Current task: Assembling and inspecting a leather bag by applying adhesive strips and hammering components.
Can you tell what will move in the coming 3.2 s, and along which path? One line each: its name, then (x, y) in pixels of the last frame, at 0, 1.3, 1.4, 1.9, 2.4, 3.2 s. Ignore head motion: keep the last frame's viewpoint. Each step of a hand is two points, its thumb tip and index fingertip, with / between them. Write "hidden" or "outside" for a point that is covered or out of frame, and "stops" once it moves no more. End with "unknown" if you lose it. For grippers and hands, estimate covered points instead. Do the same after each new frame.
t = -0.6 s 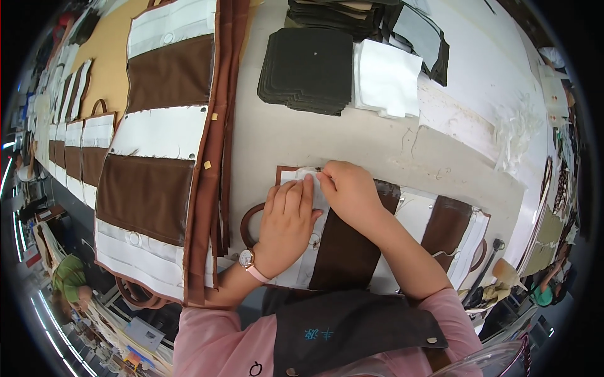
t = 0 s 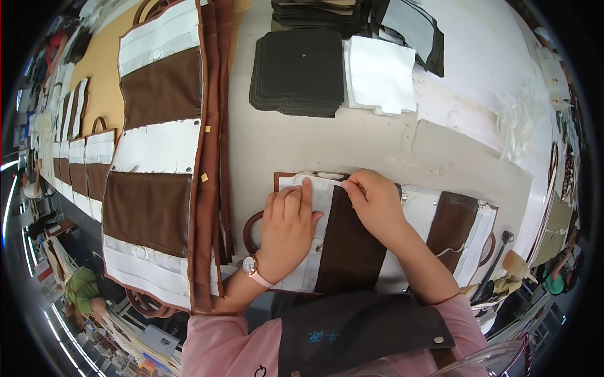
thin white adhesive strip: (332, 182) (338, 169) (334, 171) (366, 188) (356, 186) (352, 184)
left hand: (316, 217)/(309, 182) (344, 213)/(333, 178) (344, 211)/(331, 179) (340, 213)/(328, 179) (333, 217)/(325, 185) (330, 215)/(330, 182)
right hand: (345, 184)/(351, 187) (346, 173)/(353, 177) (345, 173)/(352, 176) (389, 200)/(394, 202) (372, 196)/(382, 196) (369, 186)/(377, 189)

